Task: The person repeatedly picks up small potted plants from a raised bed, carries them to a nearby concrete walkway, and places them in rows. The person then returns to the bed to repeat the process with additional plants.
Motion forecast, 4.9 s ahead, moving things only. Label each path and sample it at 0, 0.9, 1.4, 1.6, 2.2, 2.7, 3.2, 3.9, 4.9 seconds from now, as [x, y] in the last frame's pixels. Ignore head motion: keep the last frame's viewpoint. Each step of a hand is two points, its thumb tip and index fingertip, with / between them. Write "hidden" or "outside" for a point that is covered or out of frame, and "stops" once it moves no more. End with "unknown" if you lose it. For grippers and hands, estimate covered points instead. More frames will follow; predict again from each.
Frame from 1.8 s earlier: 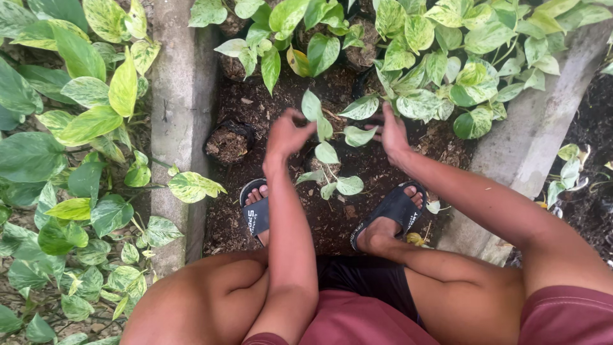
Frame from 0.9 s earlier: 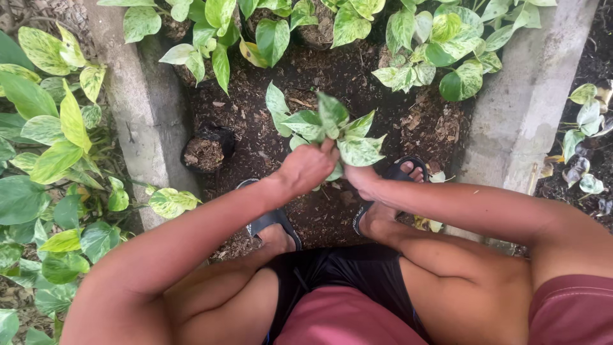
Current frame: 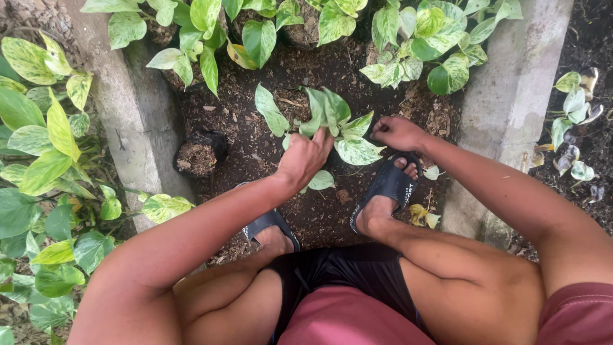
small bagged pothos with long pale leaves: [285, 107] [302, 112] [208, 126] [200, 135] [198, 120] stops
bagged pothos cutting with thin stems and round pale leaves: [314, 176] [331, 174] [250, 179] [238, 183] [223, 176] stops
bagged pothos with large pointed white-marbled leaves: [335, 129] [350, 137] [262, 123] [254, 133] [261, 139] stops
bagged pothos with compact pale speckled leaves: [391, 74] [391, 74] [394, 80] [348, 127] [345, 128] [337, 123] [342, 110] [334, 110] [334, 110]
bagged pothos with broad glossy green leaves: [436, 48] [436, 48] [436, 48] [436, 48] [435, 50] [390, 89] [384, 86] [371, 80] [371, 80]
bagged pothos with small yellow-green leaves: [484, 24] [484, 24] [484, 24] [484, 24] [484, 24] [484, 24] [484, 24] [443, 81] [363, 159]
left hand: [310, 149]/[323, 127] [343, 140]/[344, 135] [254, 153]/[249, 157] [244, 149]/[246, 148] [299, 199]/[302, 199] [325, 138]/[317, 142] [342, 131]/[339, 138] [305, 230]/[302, 219] [157, 156]/[160, 154]
right hand: [373, 136]/[372, 132] [426, 93]/[419, 94] [400, 95]/[387, 91] [370, 130]/[364, 133] [438, 72]/[435, 78] [386, 106]/[382, 106] [386, 112]/[381, 111] [450, 91]/[441, 86] [369, 137]/[341, 133]

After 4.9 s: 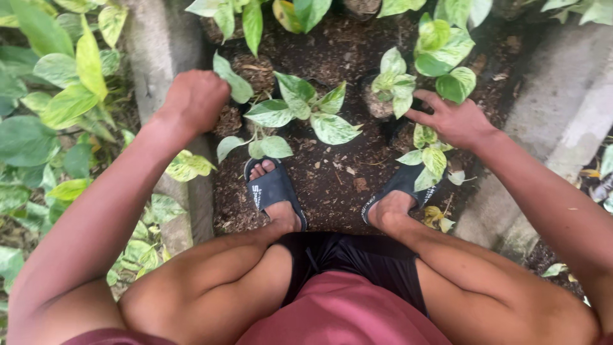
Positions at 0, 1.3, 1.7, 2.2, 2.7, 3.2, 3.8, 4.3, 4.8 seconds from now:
small bagged pothos with long pale leaves: [247, 75] [247, 75] [247, 75] [247, 75] [247, 75] [245, 74] [237, 76] [249, 84] [147, 264]
bagged pothos cutting with thin stems and round pale leaves: [259, 136] [259, 136] [259, 136] [269, 141] [265, 139] [272, 139] [270, 141] [284, 153] [311, 237]
bagged pothos with large pointed white-marbled leaves: [308, 107] [308, 107] [308, 107] [307, 101] [304, 102] [306, 106] [294, 103] [324, 74] [125, 153]
bagged pothos with broad glossy green leaves: [441, 62] [441, 62] [441, 62] [441, 62] [439, 54] [437, 58] [435, 56] [446, 39] hidden
bagged pothos with small yellow-green leaves: [424, 151] [424, 151] [424, 151] [424, 151] [421, 139] [421, 140] [419, 137] [436, 127] hidden
left hand: [210, 104]/[213, 103] [249, 117]/[247, 114] [274, 142]/[274, 134] [263, 114]/[266, 102] [264, 110]/[274, 97] [264, 119]/[268, 102] [265, 116]/[274, 96] [281, 113]/[282, 102] outside
right hand: [437, 121]/[406, 112] [411, 114]/[412, 103] [410, 112]/[414, 101] [408, 111]/[413, 101] [407, 110]/[408, 100] [406, 111]/[413, 102] [413, 108]/[410, 102] [417, 88]/[413, 83] [349, 101]/[335, 97]

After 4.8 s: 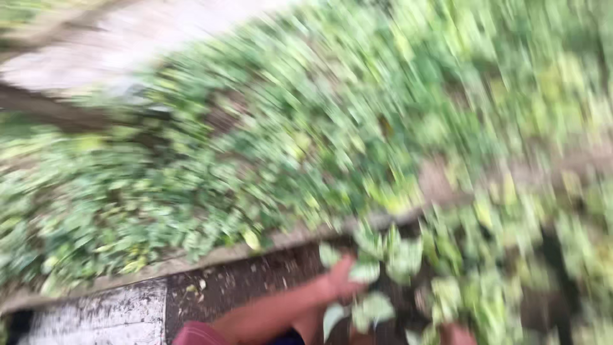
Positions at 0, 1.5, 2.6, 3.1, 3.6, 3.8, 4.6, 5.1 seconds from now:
small bagged pothos with long pale leaves: [333, 255] hidden hidden hidden outside outside stops
bagged pothos cutting with thin stems and round pale leaves: [362, 311] outside outside outside outside outside outside outside
bagged pothos with large pointed white-marbled leaves: [383, 255] outside outside outside outside outside stops
bagged pothos with compact pale speckled leaves: hidden [11, 327] outside outside outside outside stops
bagged pothos with broad glossy green leaves: hidden outside outside outside outside outside [43, 343] [25, 343]
left hand: [371, 283]/[367, 249] outside outside outside outside outside outside outside
right hand: [430, 316]/[428, 312] [7, 335]/[10, 331] outside outside outside outside [54, 332]/[62, 332] [40, 335]/[45, 336]

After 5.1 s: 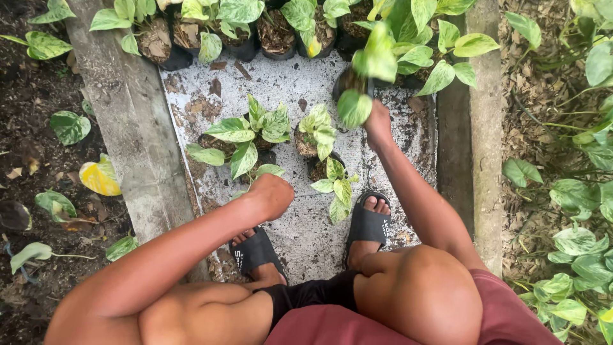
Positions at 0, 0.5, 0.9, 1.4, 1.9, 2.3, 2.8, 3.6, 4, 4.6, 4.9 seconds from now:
small bagged pothos with long pale leaves: [209, 149] [209, 149] [209, 149] [209, 149] [209, 149] [209, 149] [209, 149] [212, 99] [223, 71] stops
bagged pothos cutting with thin stems and round pale leaves: [261, 165] [261, 165] [261, 165] [261, 165] [261, 165] [261, 165] [261, 165] [261, 165] [261, 165] [260, 165] [218, 128]
bagged pothos with large pointed white-marbled leaves: [257, 132] [257, 132] [257, 132] [257, 132] [257, 132] [257, 132] [257, 132] [268, 70] [272, 66] stops
bagged pothos with compact pale speckled leaves: [313, 136] [315, 136] [312, 133] [314, 107] [314, 67] stops
bagged pothos with broad glossy green leaves: [362, 81] [358, 47] stops
left hand: [278, 203]/[278, 200] [302, 192]/[297, 186] [313, 139]/[305, 136] [316, 165]/[314, 164] [275, 227]/[262, 221] [244, 226]/[241, 223] [219, 169]/[223, 167] [225, 106]/[234, 98] [242, 71]/[249, 67] [256, 166]/[252, 170] [219, 139]/[229, 141]
right hand: [362, 89]/[354, 95] [328, 128]/[327, 134] [324, 133]/[331, 140] [328, 106]/[317, 115] [323, 115]/[320, 120] [336, 161]/[342, 154] [298, 150]/[305, 148] [294, 85]/[289, 82] [294, 105]/[293, 108] [341, 143]/[344, 139] [346, 138]/[351, 137]

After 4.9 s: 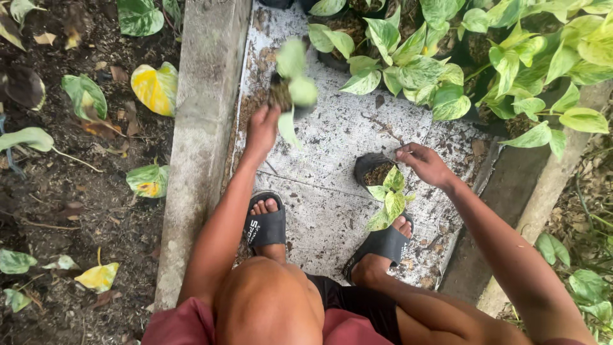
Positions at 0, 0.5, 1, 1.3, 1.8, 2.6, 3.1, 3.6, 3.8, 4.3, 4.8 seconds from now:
bagged pothos cutting with thin stems and round pale leaves: [290, 93] [305, 19] [305, 17] [313, 16] stops
bagged pothos with small yellow-green leaves: [381, 180] [382, 180] [363, 164] [306, 97] [261, 52] [260, 28] [260, 4] stops
left hand: [278, 103]/[285, 109] [311, 27]/[303, 30] [316, 34]/[312, 43] [262, 100]/[272, 95] [300, 70]/[266, 57] [297, 47]/[266, 36] [296, 59]/[252, 33] [301, 117]/[299, 101] [307, 21]/[308, 5] outside outside
right hand: [398, 154]/[398, 155] [402, 166]/[398, 165] [387, 151]/[378, 154] [340, 102]/[327, 105] [312, 36]/[299, 50] [318, 66]/[317, 63] [308, 74]/[310, 64] [348, 149]/[343, 138] [360, 168]/[353, 153] [392, 229]/[391, 218] [392, 226]/[392, 216]

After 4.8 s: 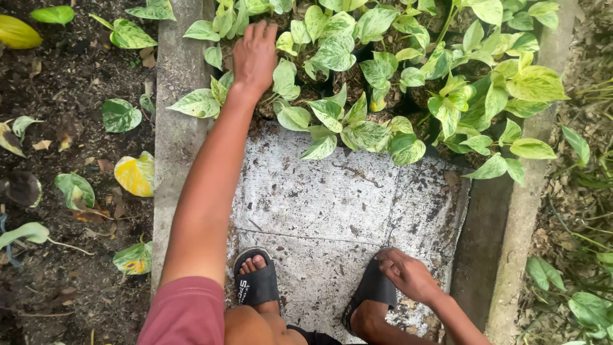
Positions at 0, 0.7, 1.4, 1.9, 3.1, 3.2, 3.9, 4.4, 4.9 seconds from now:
left hand: [261, 39]/[273, 13] [242, 224]/[234, 194] unknown
right hand: [382, 269]/[382, 258] [419, 221]/[416, 199] unknown

